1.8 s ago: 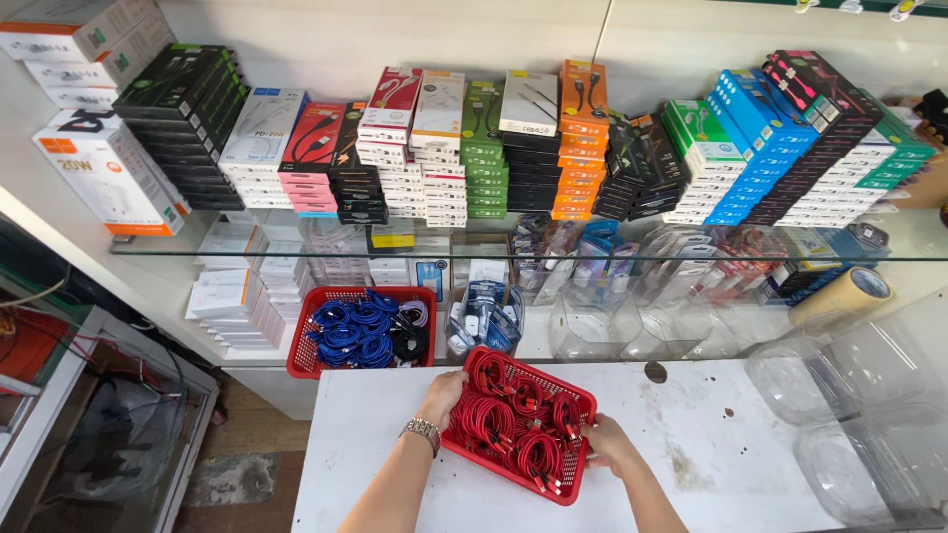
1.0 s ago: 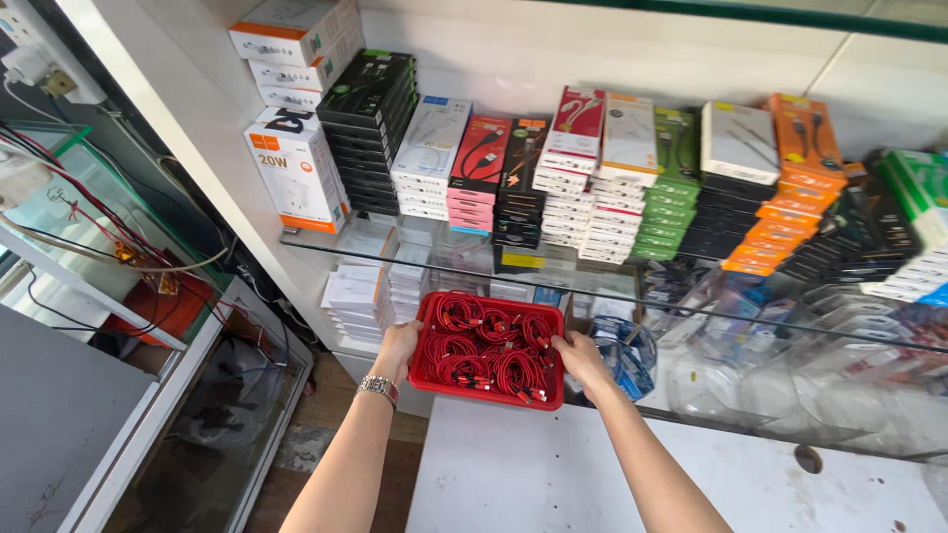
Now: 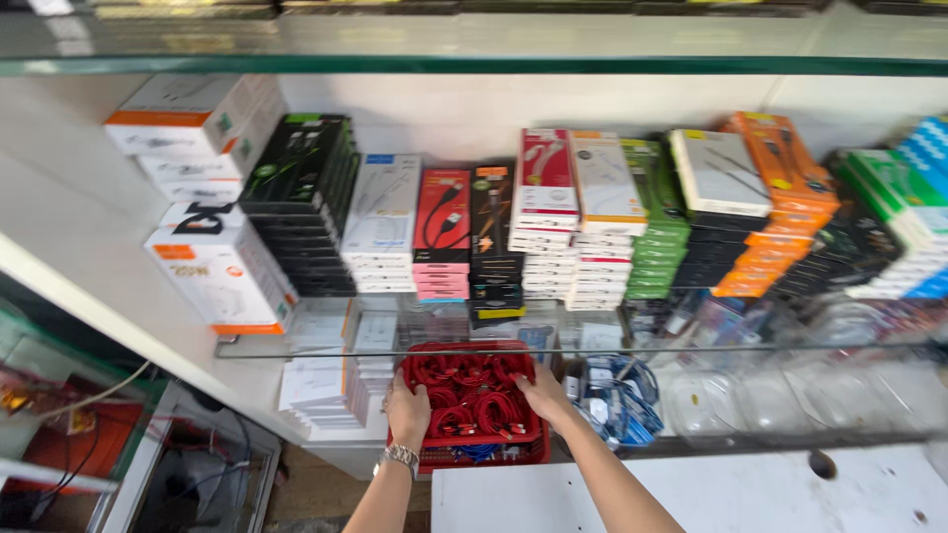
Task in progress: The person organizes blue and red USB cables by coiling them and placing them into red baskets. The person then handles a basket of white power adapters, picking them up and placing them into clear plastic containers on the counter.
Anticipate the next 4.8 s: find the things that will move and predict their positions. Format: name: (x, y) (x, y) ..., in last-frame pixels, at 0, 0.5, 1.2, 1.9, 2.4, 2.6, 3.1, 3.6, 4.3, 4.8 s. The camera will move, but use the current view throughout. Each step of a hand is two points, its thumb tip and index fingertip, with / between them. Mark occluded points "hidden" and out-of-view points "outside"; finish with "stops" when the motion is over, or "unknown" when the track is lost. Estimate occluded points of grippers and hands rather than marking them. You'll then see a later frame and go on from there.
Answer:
left hand: (420, 382)/(400, 365) (628, 426)/(632, 414) outside outside outside outside outside outside outside outside
right hand: (519, 378)/(523, 366) (662, 424)/(667, 398) outside outside outside outside outside outside outside outside

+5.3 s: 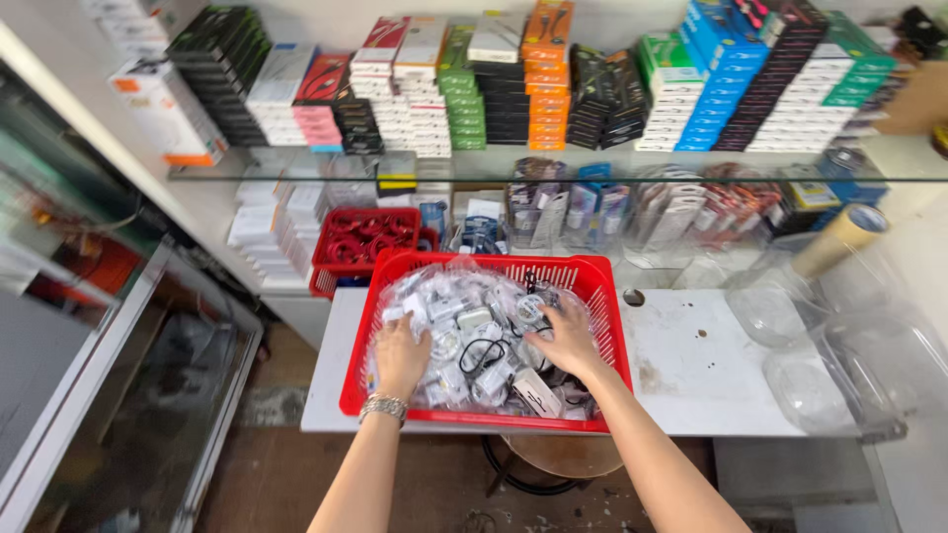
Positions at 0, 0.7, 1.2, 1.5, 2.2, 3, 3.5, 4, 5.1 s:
pair of bagged white adapters: hidden (438, 343) (454, 320) (481, 295) (468, 290) (536, 276) (613, 272) (763, 274) hidden
left hand: (428, 332)/(402, 307) (456, 354)/(432, 321) (450, 313)/(440, 294) (458, 321)/(445, 280) (474, 303)/(455, 272) (543, 284)/(515, 260) (605, 287)/(593, 270) (741, 274)/(732, 267) (764, 259)/(773, 253)
right hand: (527, 338)/(542, 304) (547, 346)/(548, 327) (466, 341)/(466, 307) (515, 273)/(493, 275) (486, 314)/(486, 277) (557, 283)/(545, 273) (622, 279)/(608, 265) (769, 271)/(766, 265) (776, 256)/(781, 246)

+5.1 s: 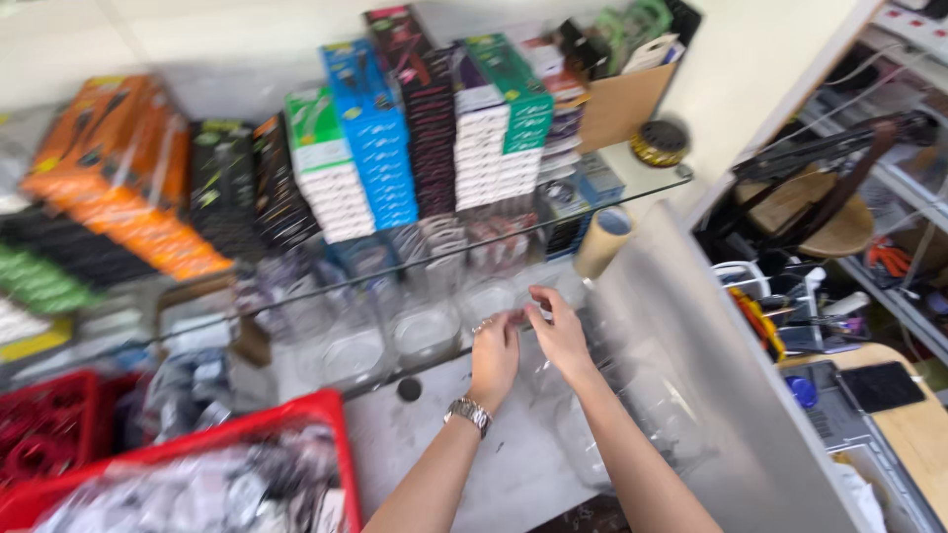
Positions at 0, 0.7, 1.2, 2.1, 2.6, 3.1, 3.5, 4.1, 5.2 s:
white square earphone case: hidden hidden hidden (199, 496) (454, 435) (594, 405) (579, 417) stops
left hand: (511, 328)/(519, 316) (178, 478)/(192, 463) outside (173, 526)/(190, 486) (431, 437)/(440, 419) (580, 414)/(558, 392) (574, 405)/(563, 391) (380, 426)/(385, 418) (172, 512)/(183, 486)
right hand: (530, 310)/(535, 292) (241, 502)/(243, 474) outside (205, 521)/(209, 463) (471, 438)/(466, 419) (601, 400)/(613, 385) (585, 387)/(591, 378) (403, 416)/(401, 415) (223, 480)/(235, 456)

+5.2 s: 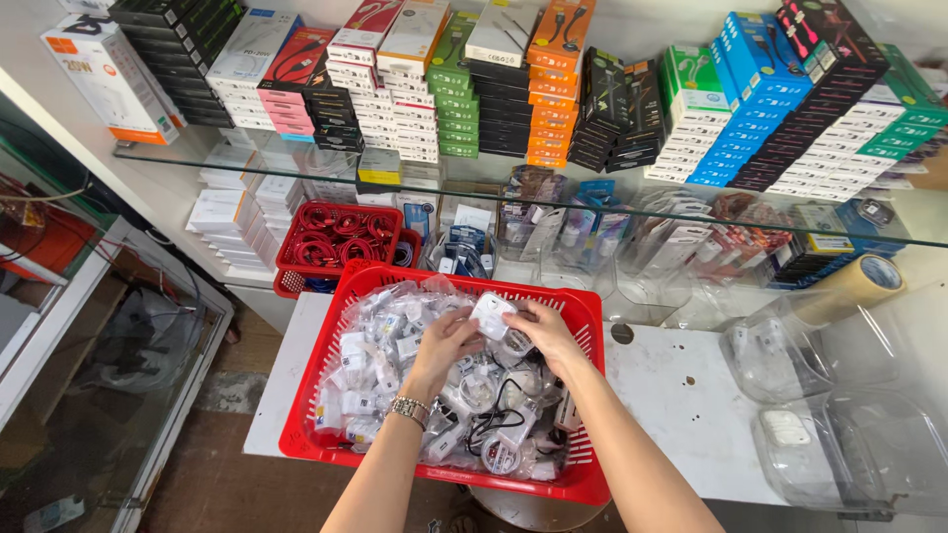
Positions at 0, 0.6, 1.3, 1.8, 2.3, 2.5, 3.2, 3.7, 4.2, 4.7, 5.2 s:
white square earphone case: (493, 315) (599, 330) (914, 424) (778, 433) (796, 436) stops
bagged white adapter with colored label: hidden hidden hidden hidden hidden hidden hidden hidden (485, 324) (513, 315) (609, 332)
bagged white adapter: hidden hidden hidden hidden hidden hidden hidden hidden (433, 307) (453, 321) (603, 323)
left hand: (470, 324)/(472, 312) (575, 331)/(578, 314) (804, 394)/(806, 393) (793, 414)/(799, 417) (741, 354)/(747, 352) (676, 346)/(680, 340) (408, 327)/(409, 322) (403, 329)/(403, 320) (441, 320)/(424, 302) (430, 286)/(477, 291) (620, 320)/(617, 306)
right hand: (506, 320)/(505, 310) (614, 333)/(602, 329) (899, 436)/(924, 414) (787, 442)/(787, 416) (774, 359)/(762, 357) (700, 346)/(689, 343) (452, 355)/(441, 342) (452, 354)/(446, 334) (497, 326)/(476, 315) (526, 296)/(488, 306) (636, 325)/(614, 312)

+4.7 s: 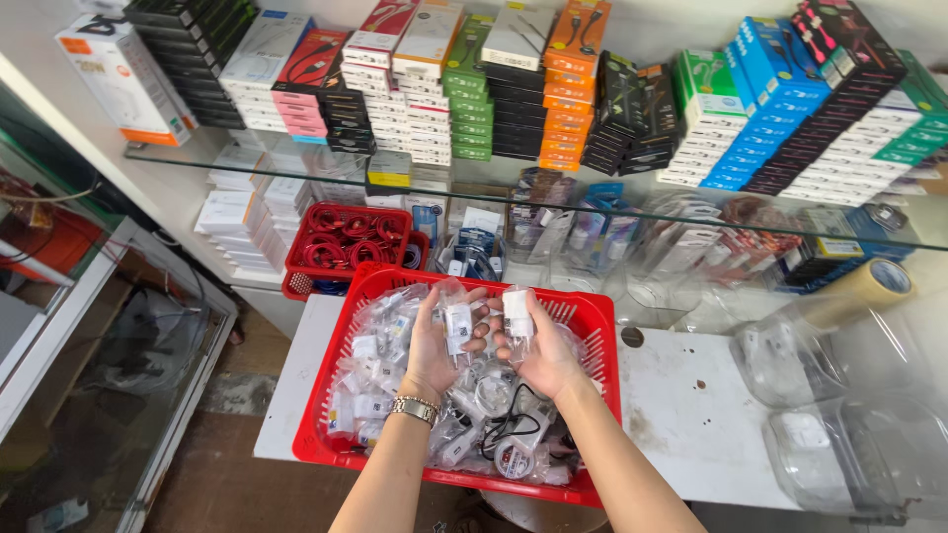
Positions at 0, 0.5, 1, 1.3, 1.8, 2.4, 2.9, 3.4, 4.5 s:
bagged white adapter with colored label: (517, 314) (618, 328) (804, 323) (794, 334) (786, 332) (777, 331) stops
bagged white adapter: (458, 323) (607, 318) (794, 317) (785, 333) hidden hidden hidden hidden hidden
left hand: (433, 287)/(481, 291) (625, 315)/(621, 301) (781, 294)/(777, 301) (801, 332)/(796, 320) (804, 304)/(805, 296) (588, 286)/(594, 281) (434, 320)/(442, 311) (464, 328)/(467, 308) (375, 383)/(393, 364)
right hand: (530, 295)/(492, 306) (642, 320)/(618, 308) (802, 332)/(811, 315) (780, 335)/(786, 321) (798, 311)/(815, 297) (619, 306)/(615, 291) (496, 343)/(495, 326) (495, 335)/(484, 313) (496, 332)/(472, 329)

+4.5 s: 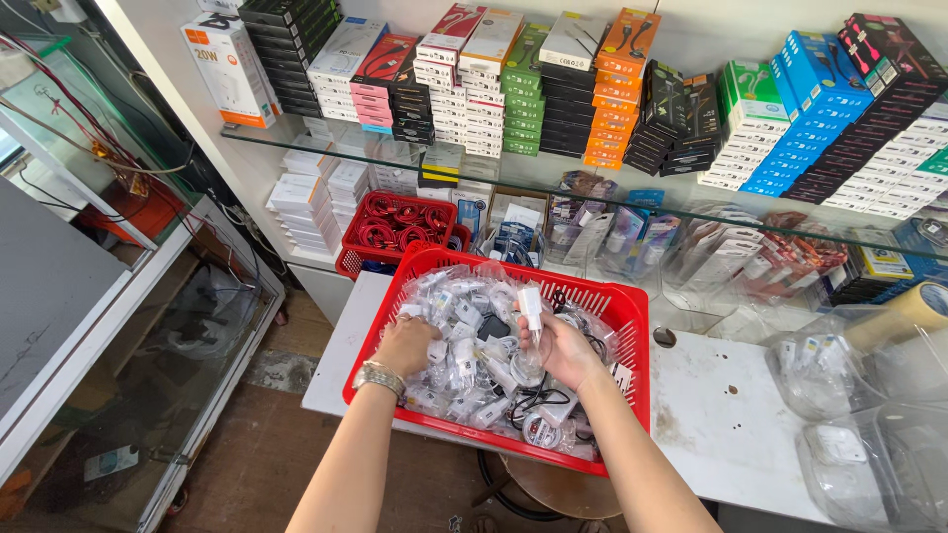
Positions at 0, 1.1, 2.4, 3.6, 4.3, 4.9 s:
bagged white plug adapters: (530, 308) (648, 306) (763, 302) hidden hidden hidden
left hand: (420, 350)/(438, 335) (640, 313)/(637, 298) (749, 298)/(747, 286) (629, 287)/(639, 287) (443, 305)/(441, 293) (455, 304)/(466, 315)
right hand: (539, 313)/(516, 308) (672, 320)/(647, 303) (762, 290)/(754, 294) (661, 288)/(652, 282) (494, 328)/(490, 316) (483, 308)/(490, 294)

